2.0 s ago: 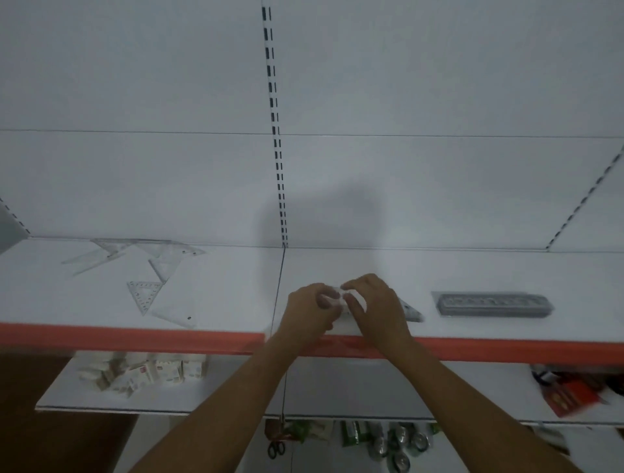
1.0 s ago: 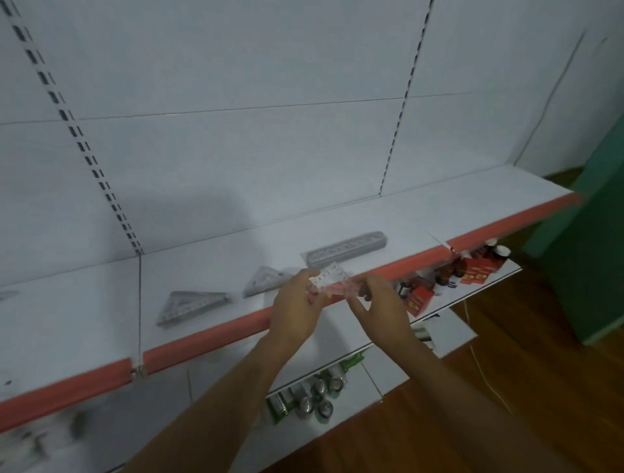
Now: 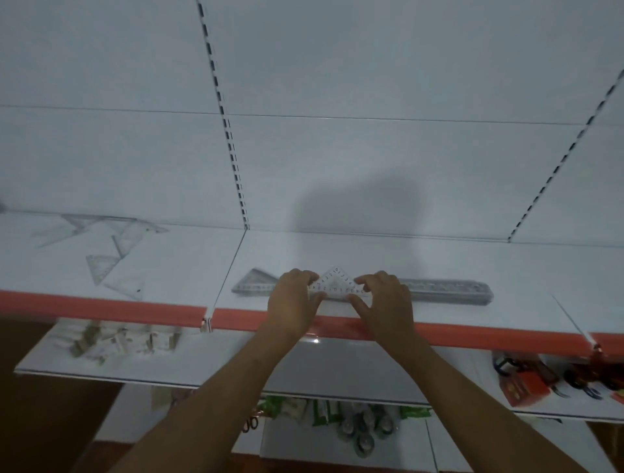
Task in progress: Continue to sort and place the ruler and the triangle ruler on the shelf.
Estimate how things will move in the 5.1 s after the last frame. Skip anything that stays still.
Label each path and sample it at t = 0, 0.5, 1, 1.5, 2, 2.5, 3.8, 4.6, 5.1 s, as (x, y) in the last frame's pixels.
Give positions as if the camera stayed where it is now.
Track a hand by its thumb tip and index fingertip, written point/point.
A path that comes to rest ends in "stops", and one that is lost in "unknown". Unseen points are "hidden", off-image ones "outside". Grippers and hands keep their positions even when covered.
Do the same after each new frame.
left hand: (323, 289)/(316, 274) (319, 285)/(316, 275) (316, 284)/(319, 276) (307, 285)/(313, 276) (310, 285)/(313, 269) (200, 300)/(187, 283) outside (33, 240)/(41, 225) (49, 240)/(58, 232)
right hand: (350, 296)/(356, 283) (346, 292)/(353, 284) (353, 309)/(355, 297) (356, 290)/(353, 278) (352, 295)/(351, 274) (203, 285)/(212, 267) outside (53, 241)/(85, 237) (98, 250)/(124, 240)

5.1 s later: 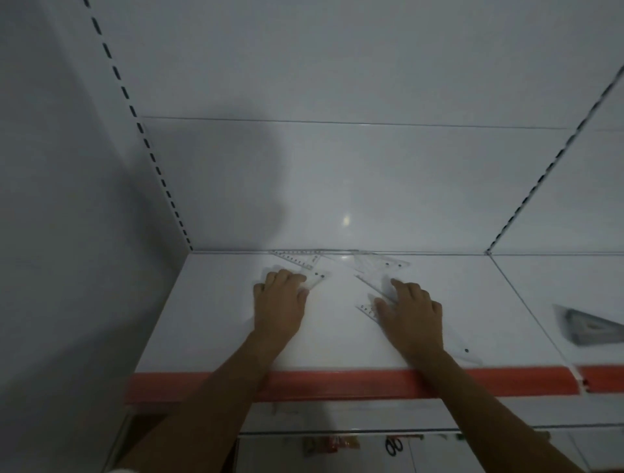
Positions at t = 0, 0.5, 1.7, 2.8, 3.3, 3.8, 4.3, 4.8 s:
clear narrow triangle ruler: (312, 281) (319, 289) (323, 292) (311, 281) (314, 282) (379, 257) (556, 347) outside
clear triangle ruler: (378, 284) (373, 286) (373, 300) (392, 280) (387, 275) (422, 266) (583, 357) outside
left hand: (304, 288)/(303, 276) (307, 298)/(317, 290) (313, 309)/(313, 298) (305, 285)/(302, 292) (305, 297)/(302, 283) (371, 275)/(369, 256) (572, 367)/(564, 342) outside
right hand: (379, 298)/(393, 282) (368, 307)/(382, 294) (375, 320)/(382, 315) (421, 290)/(415, 297) (389, 294)/(405, 274) (428, 275)/(412, 282) (585, 359)/(571, 381) outside

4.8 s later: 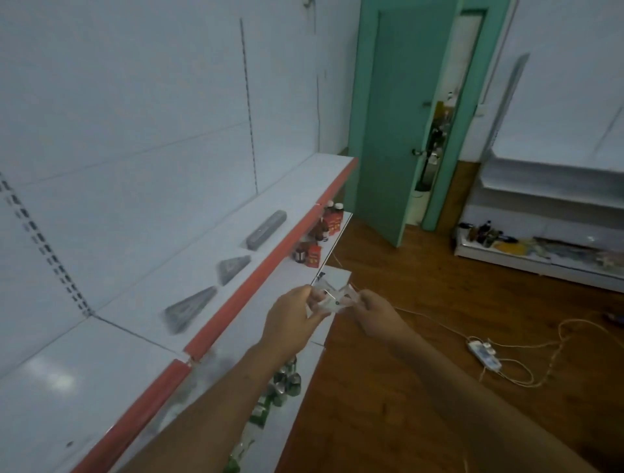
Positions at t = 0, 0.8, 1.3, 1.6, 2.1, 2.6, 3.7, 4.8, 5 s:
clear narrow triangle ruler: (325, 297) (343, 227) (312, 206) (259, 220) (197, 272) (183, 286) (189, 279) (187, 304) (185, 306)
clear triangle ruler: (342, 295) (356, 222) (323, 199) (286, 203) (237, 253) (232, 263) hidden (238, 259) (238, 259)
left hand: (331, 306)/(323, 297) (348, 225)/(343, 223) (318, 202)/(311, 203) (265, 221)/(257, 216) (214, 273)/(204, 272) (196, 289)/(185, 285) (206, 277)/(184, 278) (185, 309)/(173, 307) (188, 313)/(172, 309)
right hand: (344, 299)/(343, 305) (364, 231)/(366, 221) (329, 201)/(328, 198) (292, 206)/(289, 199) (245, 249)/(239, 244) (237, 257)/(231, 253) (212, 266)/(204, 261) (201, 287)/(193, 284) (201, 287)/(199, 287)

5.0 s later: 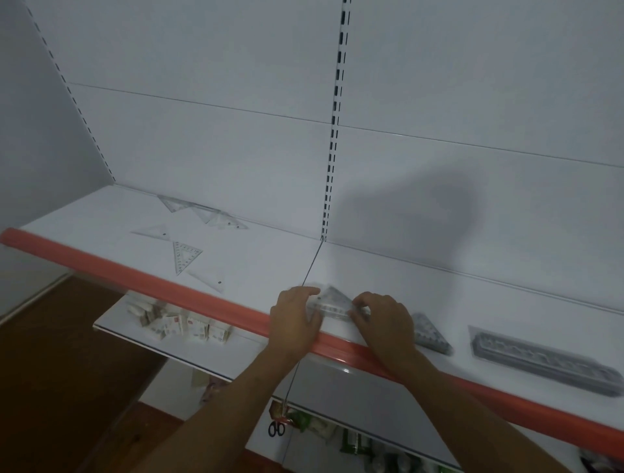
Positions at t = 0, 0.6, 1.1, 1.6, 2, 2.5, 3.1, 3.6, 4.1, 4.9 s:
clear set square with black scale: (184, 255) (184, 255) (184, 255) (184, 255) (184, 255) (184, 255) (184, 255) (155, 241) (120, 223) (34, 176)
left hand: (318, 307)/(317, 290) (312, 309)/(311, 292) (315, 310)/(309, 291) (159, 351)/(151, 336) outside outside (46, 223)/(52, 217) (140, 232)/(152, 216) (158, 237)/(170, 221) (159, 218)/(168, 206)
right hand: (351, 305)/(354, 303) (352, 319)/(356, 292) (351, 326)/(359, 297) (202, 297)/(207, 274) outside outside (61, 217)/(72, 213) (157, 234)/(184, 228) (172, 256)/(197, 245) (185, 223)/(202, 219)

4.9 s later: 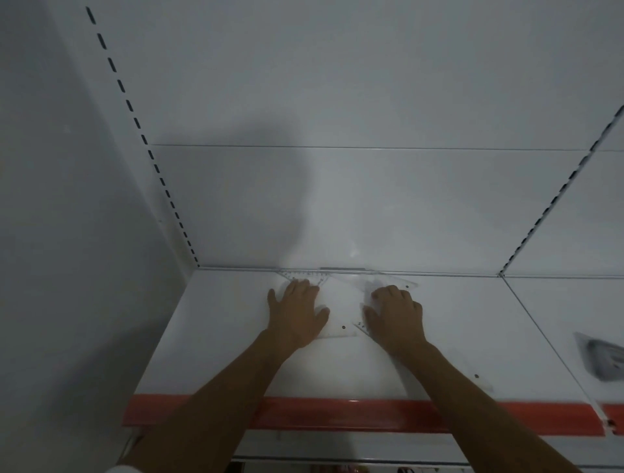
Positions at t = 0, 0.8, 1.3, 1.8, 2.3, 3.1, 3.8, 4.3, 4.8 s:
narrow triangle ruler with black scale: (304, 279) (326, 301) (325, 312) (321, 314) (319, 314) (299, 310) (294, 306) stops
clear narrow triangle ruler: (346, 275) (347, 277) (355, 297) (355, 299) (354, 296) (354, 310) (356, 309) (410, 276) (524, 311)
clear triangle ruler: hidden hidden (361, 326) (362, 325) (358, 327) (348, 331) (368, 300) (384, 275) (502, 319)
left hand: (325, 304)/(315, 283) (327, 301)/(322, 286) (323, 317)/(314, 291) (322, 326)/(305, 301) (322, 325)/(299, 299) (355, 344)/(341, 316) (351, 337)/(347, 338) (396, 292)/(392, 295) (490, 313)/(495, 318)
right hand: (365, 303)/(373, 290) (357, 301)/(364, 280) (371, 305)/(377, 311) (357, 306)/(367, 285) (356, 309)/(360, 296) (362, 310)/(359, 313) (359, 312)/(358, 318) (424, 292)/(428, 285) (553, 330)/(522, 318)

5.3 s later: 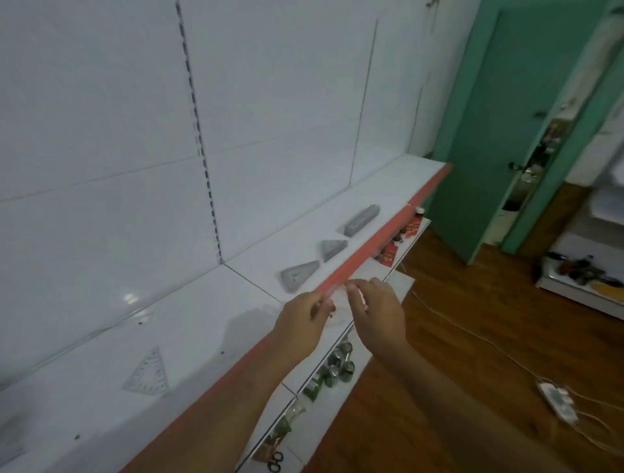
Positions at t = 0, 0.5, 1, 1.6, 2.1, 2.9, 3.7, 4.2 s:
clear narrow triangle ruler: (339, 298) (462, 293) (451, 248) (342, 231) (295, 270) (293, 274) (290, 280) (290, 280)
clear triangle ruler: (330, 306) (452, 288) (427, 248) (321, 233) (283, 278) (290, 279) (327, 237) (336, 242)
left hand: (330, 296)/(333, 306) (449, 285)/(443, 291) (427, 254)/(419, 250) (314, 235)/(315, 230) (286, 274)/(286, 284) (295, 276)/(284, 279) (331, 243)/(311, 228) (334, 242)/(323, 236)
right hand: (349, 284)/(344, 288) (480, 307)/(479, 292) (460, 256)/(461, 244) (359, 236)/(356, 227) (313, 259)/(305, 254) (311, 264)/(301, 258) (336, 233)/(328, 228) (341, 235)/(337, 234)

